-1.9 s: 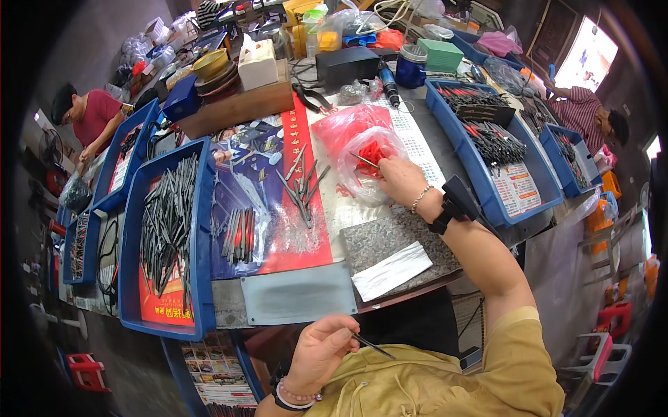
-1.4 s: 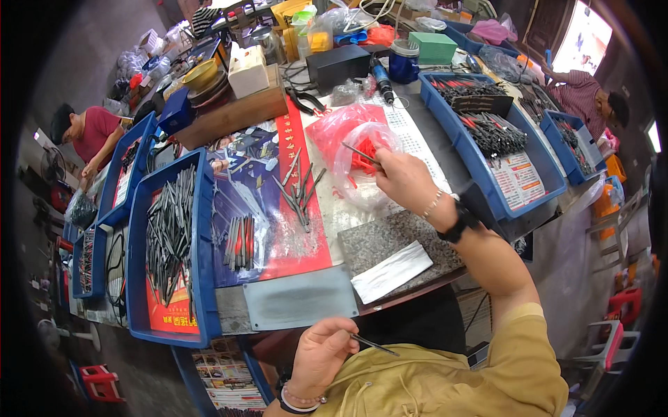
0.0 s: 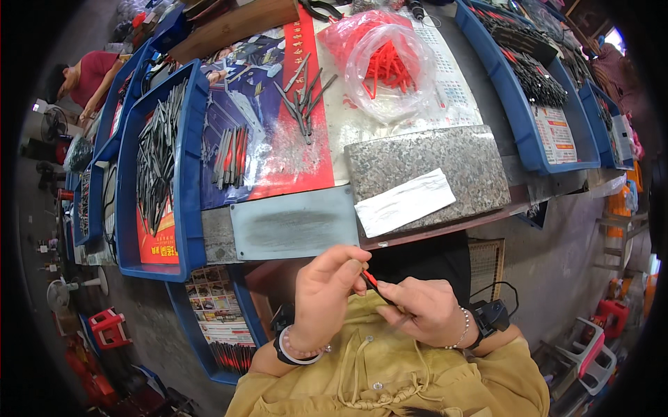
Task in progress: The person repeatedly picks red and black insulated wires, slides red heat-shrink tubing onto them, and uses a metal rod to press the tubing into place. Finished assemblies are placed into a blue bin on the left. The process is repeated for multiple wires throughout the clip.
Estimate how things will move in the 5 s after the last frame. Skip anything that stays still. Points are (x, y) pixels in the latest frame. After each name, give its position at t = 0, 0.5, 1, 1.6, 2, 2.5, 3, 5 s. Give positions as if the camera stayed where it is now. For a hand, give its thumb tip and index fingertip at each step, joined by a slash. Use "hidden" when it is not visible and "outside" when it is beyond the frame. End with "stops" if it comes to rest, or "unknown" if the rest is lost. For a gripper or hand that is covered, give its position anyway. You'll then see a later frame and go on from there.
black-handled screwdriver: (424, 323) (411, 342) (445, 219) (470, 247) (431, 219) (511, 246) (442, 218) hidden
thin black plastic strip: (379, 292) (381, 301) (364, 236) (365, 231) (364, 233) (395, 218) (384, 218) (397, 245)
thin red plastic insert: (371, 278) (380, 302) (369, 229) (368, 223) (366, 225) (395, 207) (381, 209) (403, 234)
left hand: (354, 265)/(366, 254) (371, 302)/(378, 302) (352, 241)/(357, 244) (353, 238)/(356, 242) (352, 236)/(355, 241) (374, 228)/(380, 212) (372, 229)/(374, 218) (361, 262)/(365, 252)
right hand: (391, 307)/(380, 285) (418, 314)/(401, 303) (442, 221)/(440, 202) (473, 266)/(443, 225) (399, 211)/(397, 209) (547, 249)/(491, 225) (402, 213)/(405, 203) (494, 218)/(475, 203)

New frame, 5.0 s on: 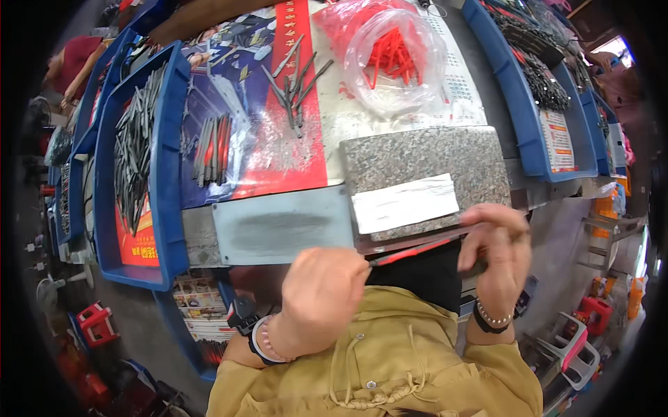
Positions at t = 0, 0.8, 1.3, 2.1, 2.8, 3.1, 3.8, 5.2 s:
black-handled screwdriver: hidden (452, 252) (464, 237) (449, 265) (454, 271) (442, 277) (461, 266) (375, 89)
thin black plastic strip: (399, 256) (384, 276) (377, 270) (207, 144) (199, 148) stops
thin red plastic insert: (410, 252) (387, 274) (375, 272) (209, 140) hidden hidden (200, 148) (200, 148)
thin black plastic strip: (274, 87) (274, 87) (274, 87) (274, 87) (274, 98) (272, 98) hidden (322, 298)
left hand: (357, 270)/(364, 263) (368, 285)/(370, 280) (360, 281)/(359, 278) (208, 158)/(202, 159) (276, 82)/(257, 93) (269, 73)/(271, 81) (314, 147)/(312, 150) (302, 290)/(313, 283)
right hand: (500, 230)/(481, 213) (412, 258)/(404, 257) (426, 242)/(414, 238) (419, 267)/(406, 269) (426, 279)/(416, 279) (417, 285)/(406, 284) (427, 267)/(417, 259) (394, 90)/(388, 83)

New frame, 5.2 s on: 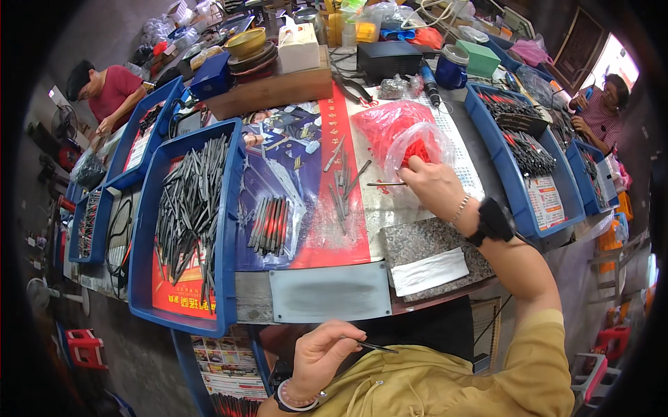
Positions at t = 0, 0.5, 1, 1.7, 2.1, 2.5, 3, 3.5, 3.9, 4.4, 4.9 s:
black-handled screwdriver: (401, 183) (463, 316) (456, 348) (435, 369) (437, 372) (439, 368) (482, 294) (446, 289) (502, 282) (516, 303) (473, 315)
thin black plastic strip: (367, 345) (415, 335) (416, 339) (404, 338) (405, 348) (403, 349) (391, 299) (388, 302) (392, 292) (419, 286) (408, 290)
thin red plastic insert: (407, 163) (409, 313) (406, 328) (398, 331) (405, 347) (403, 350) (396, 297) (393, 301) (393, 290) (426, 283) (416, 287)
left hand: (351, 340)/(360, 333) (395, 318)/(405, 306) (387, 320)/(398, 310) (384, 321)/(394, 313) (395, 348)/(401, 346) (396, 352)/(402, 356) (382, 302)/(383, 311) (381, 304)/(383, 312) (381, 305)/(388, 301) (406, 301)/(416, 280) (394, 300)/(396, 296)
right hand: (415, 184)/(411, 179) (422, 325)/(423, 316) (426, 335)/(423, 328) (412, 348)/(407, 336) (430, 353)/(418, 346) (436, 350)/(422, 342) (485, 284)/(459, 282) (421, 288)/(419, 283) (523, 272)/(485, 277) (496, 305)/(479, 285) (435, 298)/(428, 284)

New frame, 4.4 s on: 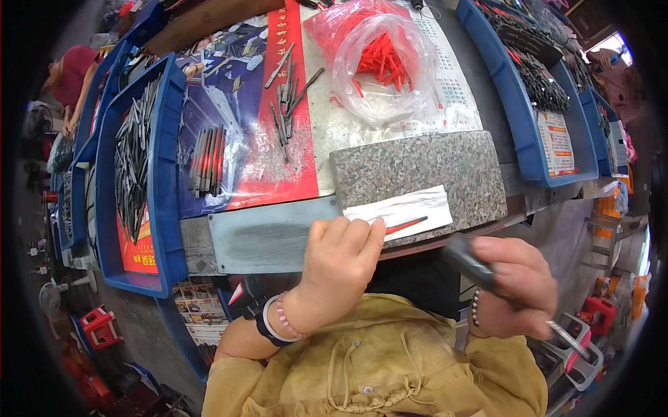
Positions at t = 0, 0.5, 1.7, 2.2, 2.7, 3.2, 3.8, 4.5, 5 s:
black-handled screwdriver: (509, 293) (444, 301) (447, 250) (487, 250) (478, 239) (448, 267) (430, 266) stops
thin black plastic strip: (384, 232) (361, 237) (361, 236) (362, 234) (383, 278) (382, 298) (379, 297) (359, 295) (182, 183)
thin red plastic insert: (395, 228) (373, 232) (369, 233) (374, 230) (395, 273) (389, 293) (384, 292) (362, 294) (258, 215)
left hand: (368, 250)/(380, 224) (352, 248)/(352, 243) (352, 245)/(350, 245) (351, 246)/(349, 248) (343, 286)/(346, 284) (361, 298)/(365, 286) (359, 296)/(382, 302) (357, 297)/(360, 284) (202, 177)/(202, 177)
right hand: (480, 292)/(460, 250) (387, 267)/(387, 238) (452, 245)/(414, 229) (517, 252)/(470, 222) (462, 243)/(443, 228) (415, 272)/(407, 270) (397, 275)/(388, 269) (403, 271)/(392, 264) (404, 263)/(394, 263)

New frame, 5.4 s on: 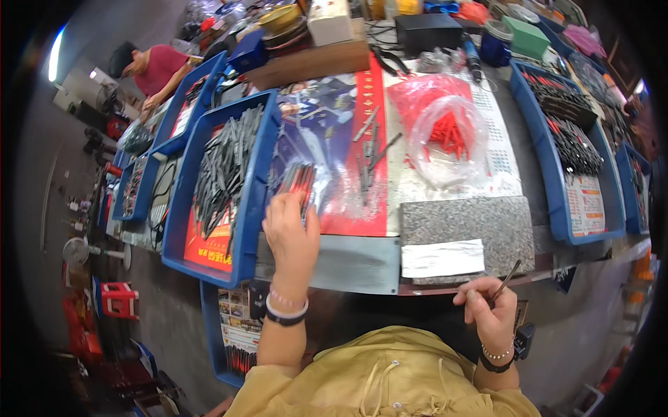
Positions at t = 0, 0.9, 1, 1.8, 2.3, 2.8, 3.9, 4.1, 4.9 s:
black-handled screwdriver: (494, 297) (514, 295) (513, 299) (475, 287) (492, 299) (493, 301) (472, 307) (482, 266) (479, 174)
thin black plastic strip: (362, 178) (361, 174) (358, 176) (429, 309) (442, 311) (442, 305) (406, 298) (385, 302) (368, 322)
left hand: (315, 209)/(306, 196) (360, 190)/(346, 187) (359, 192)/(343, 192) (408, 325)/(403, 321) outside outside (378, 294)/(388, 281) (357, 286)/(362, 280) (363, 301)/(368, 298)
right hand: (471, 292)/(464, 290) (497, 283)/(488, 279) (494, 287)/(486, 283) (439, 297)/(435, 283) (463, 302)/(459, 301) (463, 303)/(459, 298) (427, 313)/(424, 302) (438, 272)/(437, 266) (469, 193)/(475, 188)

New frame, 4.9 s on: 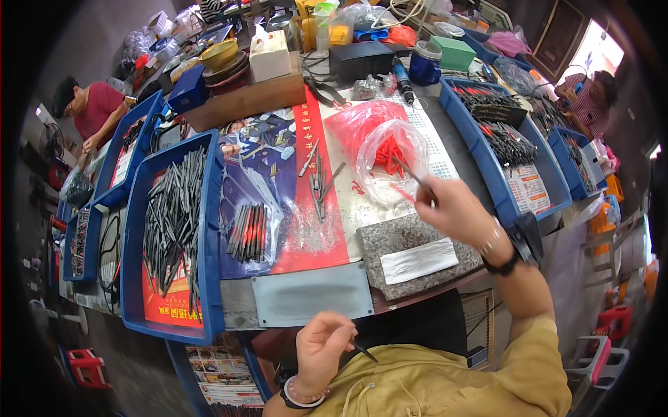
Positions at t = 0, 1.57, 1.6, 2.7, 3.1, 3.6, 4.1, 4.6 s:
black-handled screwdriver: (426, 188) (442, 333) (441, 335) (433, 359) (446, 366) (438, 303) (482, 285) (471, 285)
thin black plastic strip: (357, 345) (396, 338) (397, 338) (394, 336) (407, 346) (378, 300) stops
thin red plastic insert: (405, 194) (402, 327) (399, 328) (388, 332) (407, 347) (384, 297) stops
left hand: (344, 327)/(349, 324) (372, 310)/(383, 308) (372, 310)/(383, 308) (373, 323)/(381, 317) (397, 348)/(399, 351) (371, 300)/(372, 310) stops
right hand: (420, 206)/(424, 201) (413, 338)/(407, 327) (412, 339)/(406, 328) (412, 352)/(401, 334) (437, 344)/(425, 342) (427, 295)/(424, 286) (469, 281)/(448, 272) (437, 285)/(431, 274)

